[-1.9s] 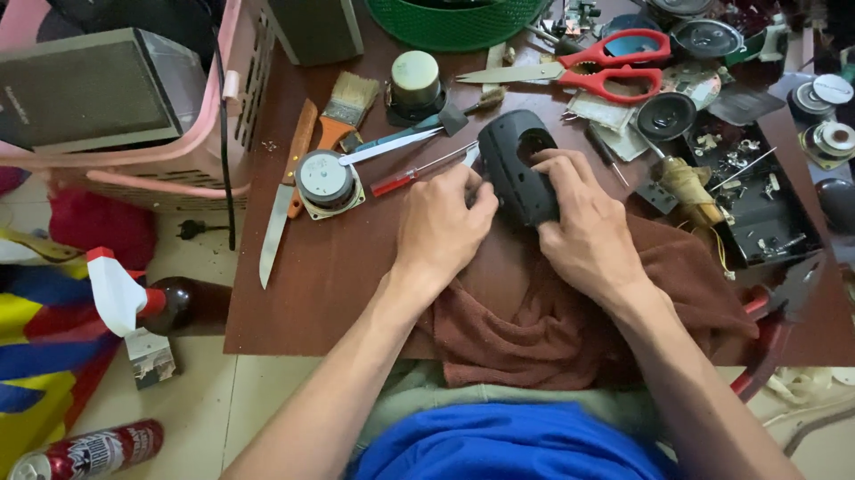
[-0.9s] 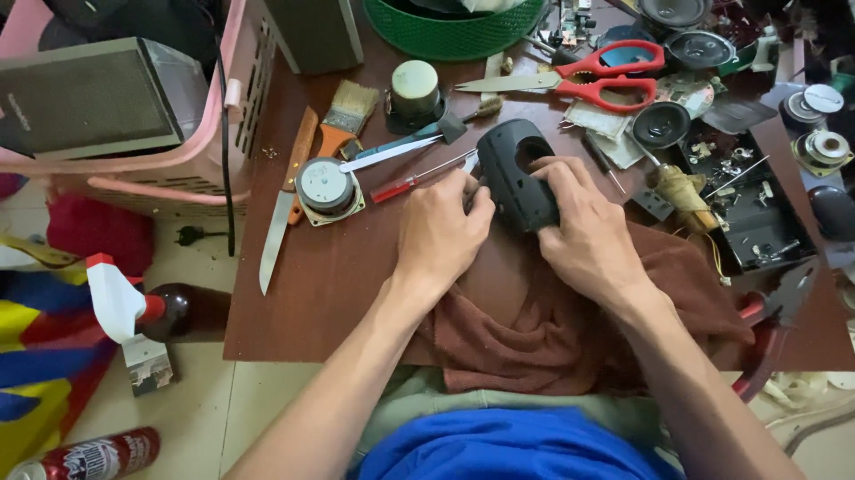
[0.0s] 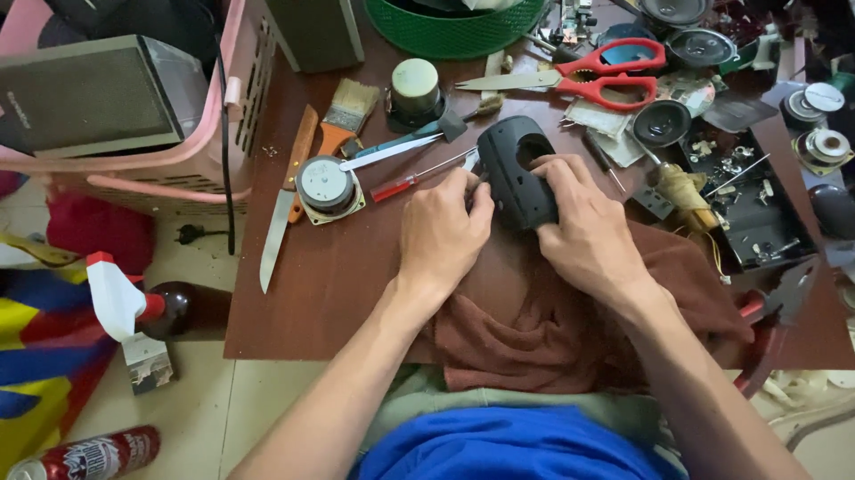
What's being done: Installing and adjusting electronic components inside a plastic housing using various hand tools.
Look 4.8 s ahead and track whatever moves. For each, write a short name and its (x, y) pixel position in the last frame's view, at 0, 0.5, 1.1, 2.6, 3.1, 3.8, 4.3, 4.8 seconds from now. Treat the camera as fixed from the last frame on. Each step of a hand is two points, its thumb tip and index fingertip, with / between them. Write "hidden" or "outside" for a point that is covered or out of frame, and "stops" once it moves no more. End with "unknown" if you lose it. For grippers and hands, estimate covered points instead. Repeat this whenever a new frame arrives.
black plastic speaker housing: (518, 171) (519, 172) (518, 171) (518, 176) (527, 183) (536, 173) (538, 170) (529, 176)
wooden-handled knife: (287, 191) (287, 191) (287, 191) (287, 191) (287, 191) (287, 191) (283, 208) (339, 211)
left hand: (483, 191)/(477, 194) (479, 190)/(479, 196) (485, 192)/(480, 198) (478, 216)/(475, 224) (464, 225)/(451, 224) (295, 219)/(267, 190) (290, 244)/(281, 235) (449, 209)/(435, 206)
right hand: (563, 226)/(533, 180) (561, 229)/(535, 182) (557, 225)/(535, 179) (552, 231)/(526, 180) (551, 253)/(537, 190) (518, 199)/(547, 187) (524, 192)/(552, 187) (514, 206)/(545, 194)

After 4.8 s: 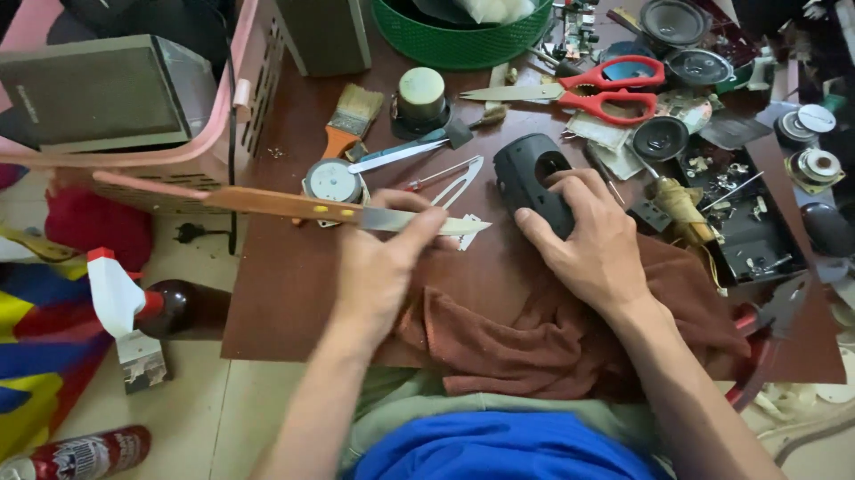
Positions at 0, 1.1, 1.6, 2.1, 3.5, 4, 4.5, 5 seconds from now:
wooden-handled knife: (350, 215) (459, 288) (416, 228) (418, 228) (412, 184) (407, 191) stops
left hand: (459, 216)/(445, 212) (499, 232)/(503, 215) (489, 220)/(500, 216) (491, 217)/(500, 215) (488, 207)/(493, 206) (491, 203)/(495, 204) (488, 207)/(494, 210) (491, 210)/(495, 213)
right hand: (519, 214)/(549, 203) (513, 199)/(557, 115) (516, 204)/(550, 142) stops

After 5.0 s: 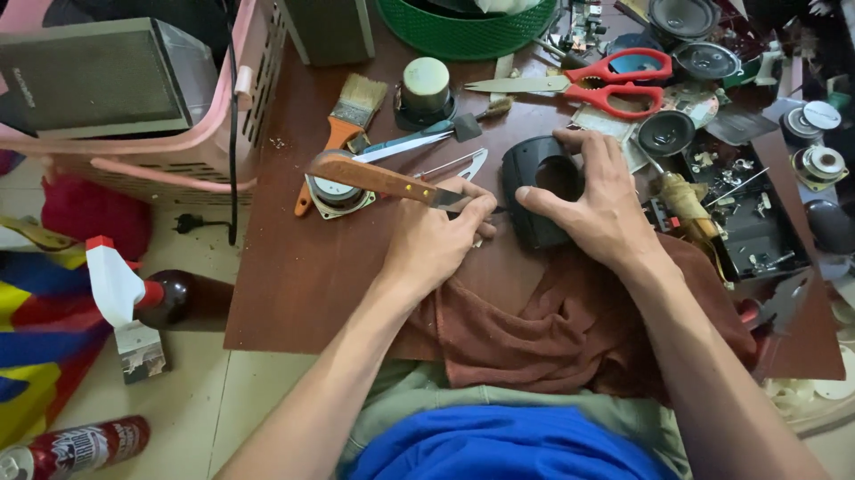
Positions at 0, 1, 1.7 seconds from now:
wooden-handled knife: (412, 188) (411, 190) (424, 227)

